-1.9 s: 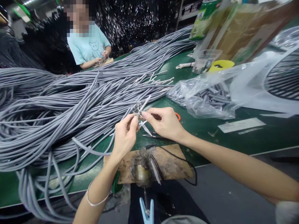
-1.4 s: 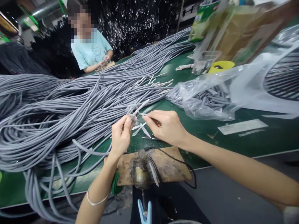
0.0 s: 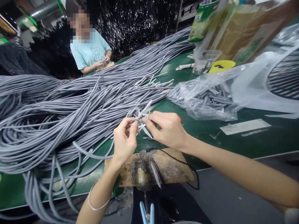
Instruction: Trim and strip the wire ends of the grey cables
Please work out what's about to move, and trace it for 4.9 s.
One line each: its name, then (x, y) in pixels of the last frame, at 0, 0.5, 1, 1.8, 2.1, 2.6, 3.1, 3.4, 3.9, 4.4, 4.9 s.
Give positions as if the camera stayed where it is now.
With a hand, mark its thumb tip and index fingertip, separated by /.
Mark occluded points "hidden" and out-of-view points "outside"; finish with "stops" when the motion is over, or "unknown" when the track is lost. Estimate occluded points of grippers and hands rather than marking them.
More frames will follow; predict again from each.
grey cable with stripped end: (140, 120) (140, 123) (141, 122) (138, 117) (138, 121) (141, 120) (140, 124) (136, 121) (138, 123) (140, 124) (135, 125)
left hand: (137, 121)/(138, 125) (138, 125)/(140, 126) (140, 126)/(136, 121) (135, 121)/(141, 122) (136, 124)/(138, 130) (142, 124)/(134, 122) (141, 126)/(141, 124) (135, 123)/(136, 121) (137, 124)/(138, 122) (140, 125)/(141, 124) (135, 125)/(136, 125)
right hand: (145, 119)/(147, 125) (143, 122)/(147, 130) (145, 117)/(154, 129) (158, 112)/(156, 123) (149, 114)/(149, 121) (150, 117)/(148, 123) (153, 109)/(154, 117) (145, 123)/(146, 128) (146, 122)/(146, 128) (141, 123)/(146, 133) (142, 128)/(143, 136)

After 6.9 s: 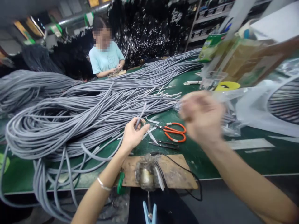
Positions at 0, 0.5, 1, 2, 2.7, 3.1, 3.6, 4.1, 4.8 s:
grey cable with stripped end: (138, 123) (144, 124) (146, 126) (152, 126) (147, 121) (146, 120) (147, 123) (147, 124) (151, 124)
left hand: (146, 125)/(141, 124) (147, 124)/(147, 130) (147, 128)/(147, 128) (154, 127)/(147, 140) (149, 121)/(147, 118) (149, 123)/(148, 119) (150, 126)/(149, 120) (148, 126)/(148, 120) (148, 121)/(150, 127)
right hand: (170, 104)/(164, 109) (149, 122)/(147, 123) (153, 120)/(152, 125) (154, 124)/(152, 125) (167, 107)/(167, 112) (156, 123)/(156, 130) (151, 125)/(152, 134) (151, 127)/(154, 137) (158, 121)/(160, 135)

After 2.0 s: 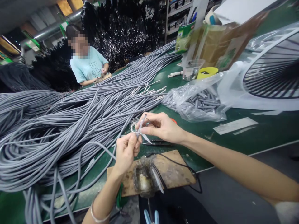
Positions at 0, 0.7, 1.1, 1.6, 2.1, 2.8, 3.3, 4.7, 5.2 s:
grey cable with stripped end: (138, 132) (134, 127) (133, 126) (134, 129) (134, 130) (138, 129) (131, 133) (138, 129) (132, 136)
left hand: (139, 134)/(138, 147) (134, 127)/(135, 124) (135, 129)/(136, 125) (137, 132)/(136, 125) (136, 132)/(135, 125) (135, 127)/(139, 132) (128, 125)/(129, 135) (140, 129)/(139, 136) (128, 124)/(132, 135)
right hand: (139, 131)/(138, 131) (149, 110)/(151, 115) (142, 128)/(144, 135) (139, 131)/(141, 139) (139, 133)/(144, 143) (143, 126)/(148, 139) (140, 134)/(146, 146) (137, 124)/(145, 132) (130, 132)/(140, 132)

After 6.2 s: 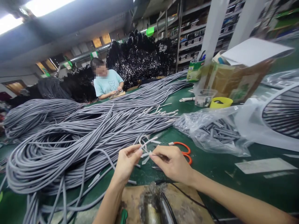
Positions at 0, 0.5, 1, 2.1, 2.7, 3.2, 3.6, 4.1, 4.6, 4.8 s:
grey cable with stripped end: (142, 148) (127, 140) (138, 146) (137, 153) (134, 152) (139, 156) (139, 153) (141, 157) (138, 153) (141, 154)
left hand: (146, 150)/(142, 147) (131, 140)/(124, 138) (143, 145)/(144, 149) (152, 153)/(149, 154) (146, 150)/(145, 150) (151, 154)/(150, 155) (149, 151)/(148, 153) (150, 153)/(150, 152) (149, 149)/(148, 149) (153, 152)/(151, 151)
right hand: (151, 154)/(156, 164) (156, 161)/(156, 173) (149, 145)/(147, 146) (152, 148)/(153, 153) (155, 150)/(157, 160) (168, 131)/(170, 143) (157, 150)/(160, 160) (156, 149)/(160, 160) (162, 144)/(172, 158) (160, 146)/(169, 159)

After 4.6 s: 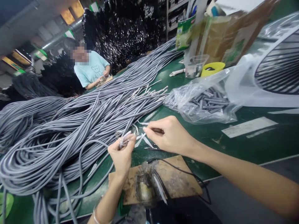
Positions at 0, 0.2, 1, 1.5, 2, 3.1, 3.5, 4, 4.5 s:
grey cable with stripped end: (124, 141) (127, 142) (131, 131) (133, 136) (133, 139) (134, 131) (127, 136) (133, 141) (135, 143)
left hand: (134, 135)/(134, 135) (138, 138)/(137, 136) (130, 135)/(132, 131) (132, 133)/(132, 142) (130, 130)/(131, 139) (135, 133)/(136, 134) (125, 133)/(131, 138) (129, 140)/(136, 144) (141, 152)/(134, 133)
right hand: (145, 128)/(156, 141) (144, 130)/(154, 141) (136, 129)/(135, 132) (131, 140)/(136, 134) (134, 136)/(136, 140) (140, 139)/(141, 144) (148, 130)/(151, 132) (138, 142)/(130, 136) (139, 140)/(136, 145)

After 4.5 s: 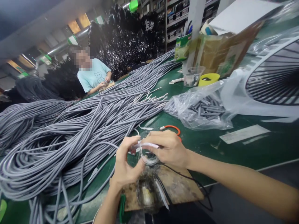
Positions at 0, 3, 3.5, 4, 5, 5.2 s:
grey cable with stripped end: (139, 146) (154, 123) (155, 120) stops
right hand: (144, 143)/(140, 148) (154, 118)/(155, 122) stops

